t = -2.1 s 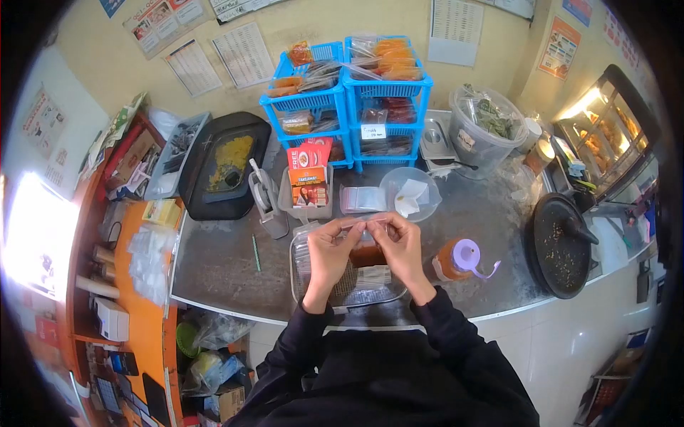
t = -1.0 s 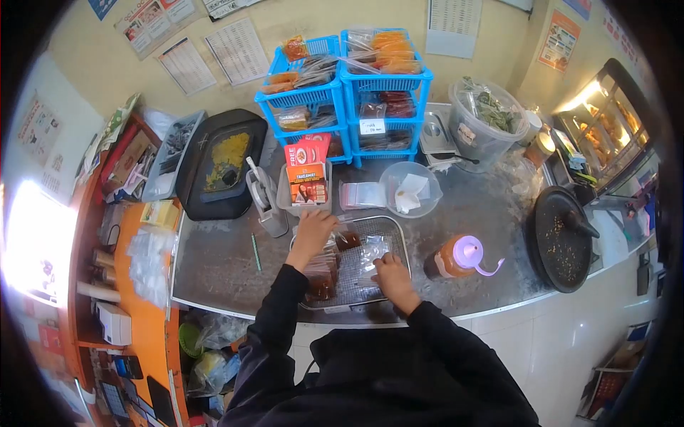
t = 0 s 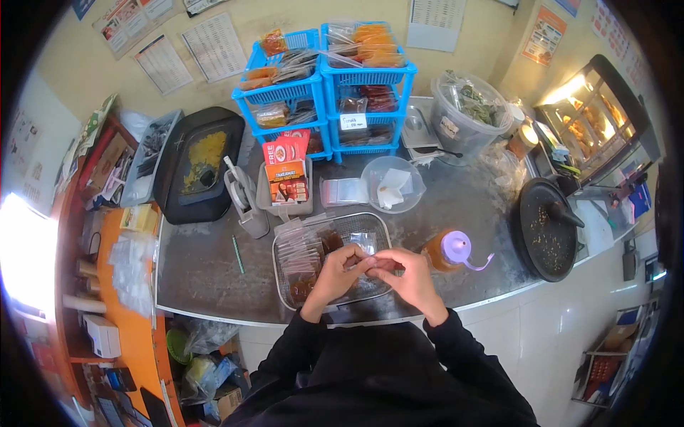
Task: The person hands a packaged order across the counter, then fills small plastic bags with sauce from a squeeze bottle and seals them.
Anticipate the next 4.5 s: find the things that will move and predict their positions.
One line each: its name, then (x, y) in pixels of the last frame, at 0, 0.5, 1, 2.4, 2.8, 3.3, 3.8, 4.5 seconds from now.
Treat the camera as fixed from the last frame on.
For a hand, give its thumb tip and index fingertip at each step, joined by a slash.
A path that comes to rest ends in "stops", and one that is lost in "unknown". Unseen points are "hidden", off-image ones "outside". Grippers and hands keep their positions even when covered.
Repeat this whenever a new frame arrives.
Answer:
sauce squeeze bottle with purple cap: (446, 251) (446, 251) (446, 251) (434, 224) (439, 235) (440, 252) stops
small clear plastic sauce bag: (367, 267) (372, 258) (395, 284) (353, 270) (362, 268) (384, 258) (379, 261) (358, 255)
left hand: (370, 260)/(369, 262) (377, 269)/(368, 262) (388, 296)/(399, 269) (377, 273)/(364, 251) (382, 271)/(370, 252) (391, 266)/(379, 241) (387, 264)/(368, 244) (349, 232)/(354, 227)
right hand: (376, 268)/(376, 256) (389, 258)/(392, 250) (398, 290)/(403, 281) (438, 234)/(416, 223) (446, 247)/(426, 230) (417, 269)/(449, 245) (378, 280)/(388, 266) (359, 232)/(359, 225)

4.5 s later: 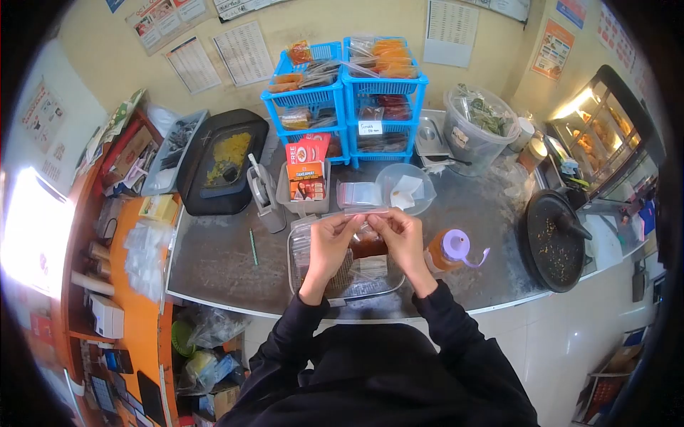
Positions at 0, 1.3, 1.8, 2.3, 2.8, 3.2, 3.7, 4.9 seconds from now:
sauce squeeze bottle with purple cap: (446, 251) (446, 251) (446, 251) (446, 251) (446, 251) (446, 251) (446, 251) (439, 207)
small clear plastic sauce bag: (367, 240) (344, 241) (348, 245) stops
small clear plastic sauce bag: hidden (369, 251) (372, 244) (374, 260) (380, 253) (395, 266) (377, 265) (366, 257)
left hand: (360, 220)/(365, 217) (338, 231)/(336, 228) (346, 237)/(343, 230) (375, 262)/(374, 263) (383, 264)/(373, 265) (400, 280)/(399, 246) (387, 275)/(381, 253) (383, 261)/(372, 241)
right hand: (370, 221)/(370, 216) (369, 263)/(368, 258) (382, 253)/(382, 247) (377, 270)/(379, 259) (392, 256)/(396, 251) (401, 271)/(397, 264) (428, 273)/(458, 264) (438, 222)/(418, 212)

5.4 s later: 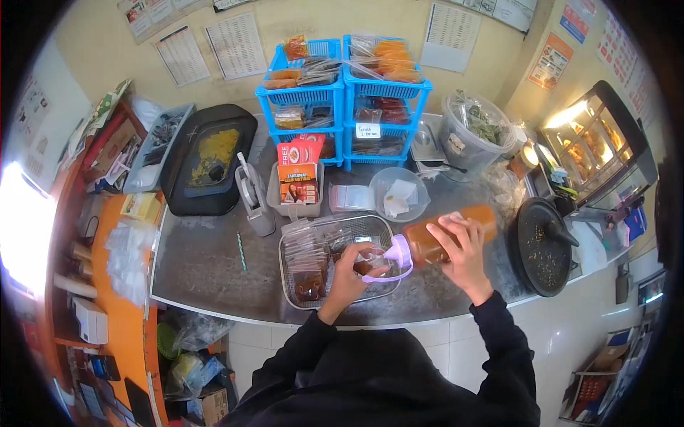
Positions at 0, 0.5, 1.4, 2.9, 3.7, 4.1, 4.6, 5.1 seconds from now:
sauce squeeze bottle with purple cap: (446, 237) (439, 253) stops
small clear plastic sauce bag: (369, 265) (391, 249) (388, 252) (365, 250) (350, 254) (352, 244) stops
left hand: (384, 270)/(374, 248) (383, 259)/(375, 237) (365, 232)/(368, 229) (344, 247)/(348, 244) (335, 242)/(331, 240) (357, 257)/(355, 253) (373, 264)/(372, 265) (375, 269)/(364, 260)
right hand: (442, 250)/(432, 227) (416, 268)/(448, 248) (379, 239)/(378, 231) (365, 246)/(364, 242) (377, 267)/(374, 264) (383, 255)/(385, 247) (378, 271)/(377, 261) (387, 263)/(390, 254)

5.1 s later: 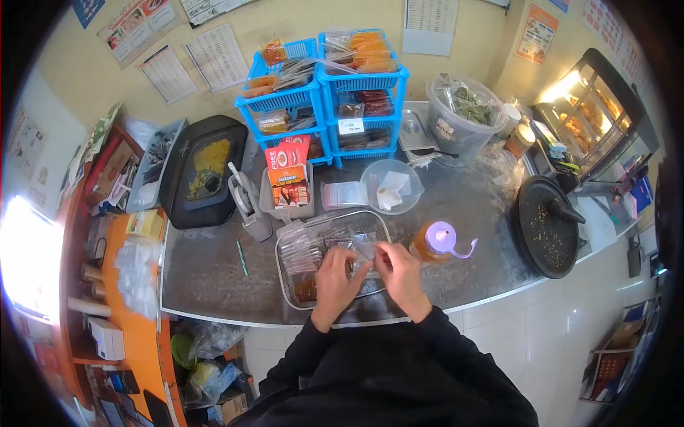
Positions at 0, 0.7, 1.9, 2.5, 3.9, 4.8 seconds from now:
sauce squeeze bottle with purple cap: (432, 242) (432, 242) (421, 212) (430, 229) (435, 243) (435, 243)
small clear plastic sauce bag: (363, 252) (367, 272) (351, 262) (356, 261) (347, 245) (349, 278)
left hand: (366, 265)/(354, 257) (377, 285)/(372, 264) (368, 265)/(354, 246) (373, 264)/(360, 245) (343, 232)/(347, 229) (341, 272)/(348, 268)
right hand: (377, 258)/(378, 250) (414, 279)/(445, 267) (425, 223)/(402, 213) (436, 242)/(417, 219) (362, 235)/(361, 226) (359, 270)/(355, 268)

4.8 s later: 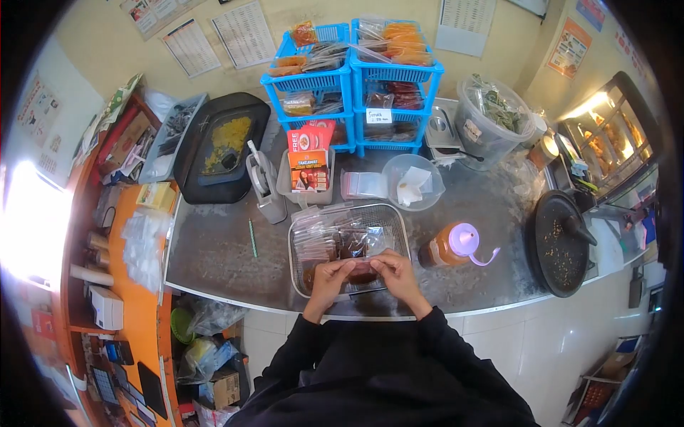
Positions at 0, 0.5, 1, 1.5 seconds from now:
small clear plastic sauce bag: (361, 271) (355, 251) (347, 238) hidden
small clear plastic sauce bag: hidden (378, 247) (378, 253) (374, 267)
left hand: (354, 264)/(361, 261) (347, 235)/(348, 230) (374, 255)/(376, 254) (375, 266)/(373, 269)
right hand: (373, 264)/(369, 261) (385, 261)/(384, 258) (387, 255)/(390, 244) (379, 272)/(377, 260)

